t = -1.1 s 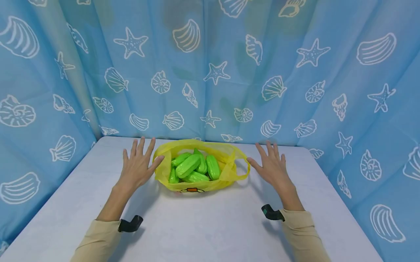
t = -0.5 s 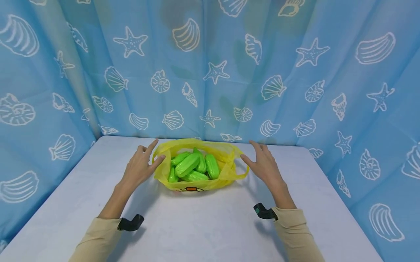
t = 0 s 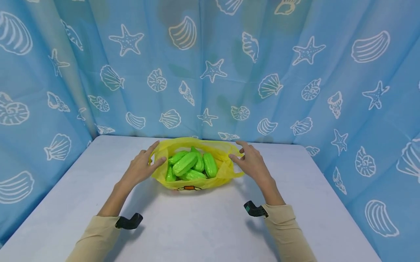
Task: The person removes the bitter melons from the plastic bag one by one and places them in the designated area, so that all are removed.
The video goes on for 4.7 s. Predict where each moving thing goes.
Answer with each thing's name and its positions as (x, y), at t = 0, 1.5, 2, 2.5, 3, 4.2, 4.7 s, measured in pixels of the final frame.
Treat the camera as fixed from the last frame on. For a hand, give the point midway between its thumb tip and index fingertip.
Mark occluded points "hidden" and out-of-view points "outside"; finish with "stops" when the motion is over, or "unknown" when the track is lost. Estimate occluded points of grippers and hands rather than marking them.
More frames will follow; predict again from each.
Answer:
green bitter melon: (210, 164) (210, 164) (210, 164) (209, 166) (208, 165) (212, 160) (221, 155)
left hand: (167, 149) (167, 157) (164, 159) (166, 163) (166, 166) (164, 165) (163, 164)
right hand: (235, 148) (221, 157) (219, 164) (215, 160) (212, 163) (215, 159) (224, 154)

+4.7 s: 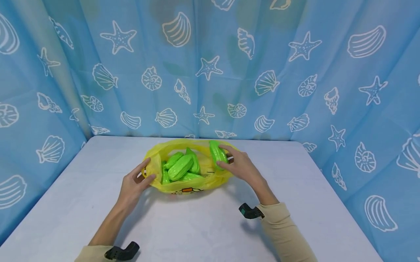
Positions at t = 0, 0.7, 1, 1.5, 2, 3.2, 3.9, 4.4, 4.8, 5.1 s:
green bitter melon: (218, 154) (231, 148) (234, 147) (241, 146) (247, 146) (244, 155) stops
right hand: (221, 153) (233, 147) (236, 146) (243, 144) (248, 144) (247, 154) (248, 153) (250, 151) (251, 149) (250, 146)

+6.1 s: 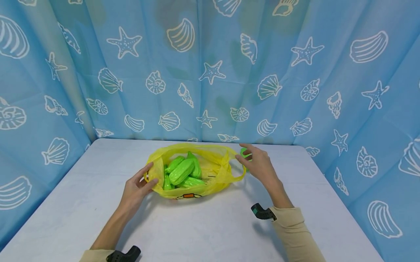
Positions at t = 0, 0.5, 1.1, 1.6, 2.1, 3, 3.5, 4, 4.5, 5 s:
right hand: (240, 149) (229, 155) (220, 162) (214, 165) (208, 165) (193, 166) (187, 168) stops

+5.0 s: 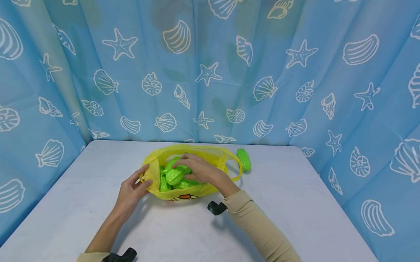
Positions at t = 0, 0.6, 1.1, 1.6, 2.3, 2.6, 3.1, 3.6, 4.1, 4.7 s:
green bitter melon: (177, 175) (179, 173) (185, 171) (192, 168) (207, 165) (213, 164) (224, 160) (231, 155) (238, 153) (246, 152)
right hand: (182, 172) (184, 170) (189, 168) (195, 166) (210, 164) (216, 163) (226, 159) (233, 156) (240, 152) (248, 149)

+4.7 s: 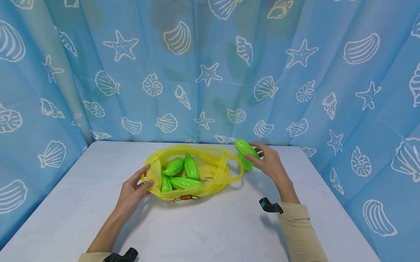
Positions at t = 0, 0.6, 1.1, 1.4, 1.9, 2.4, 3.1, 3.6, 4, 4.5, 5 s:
green bitter melon: (247, 152) (255, 152) (256, 154) (257, 156) (257, 159) (257, 160) (256, 161) stops
right hand: (248, 149) (257, 147) (259, 149) (261, 151) (261, 154) stops

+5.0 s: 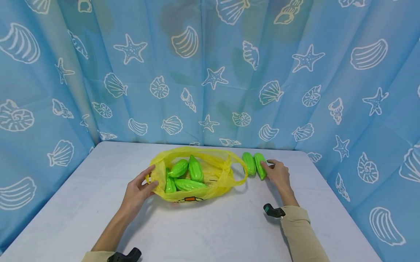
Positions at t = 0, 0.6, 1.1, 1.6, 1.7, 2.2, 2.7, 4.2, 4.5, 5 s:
right hand: (266, 160) (267, 156) (262, 152) (255, 152) (253, 153) (245, 156) (238, 160) (223, 168) (221, 169) (214, 168)

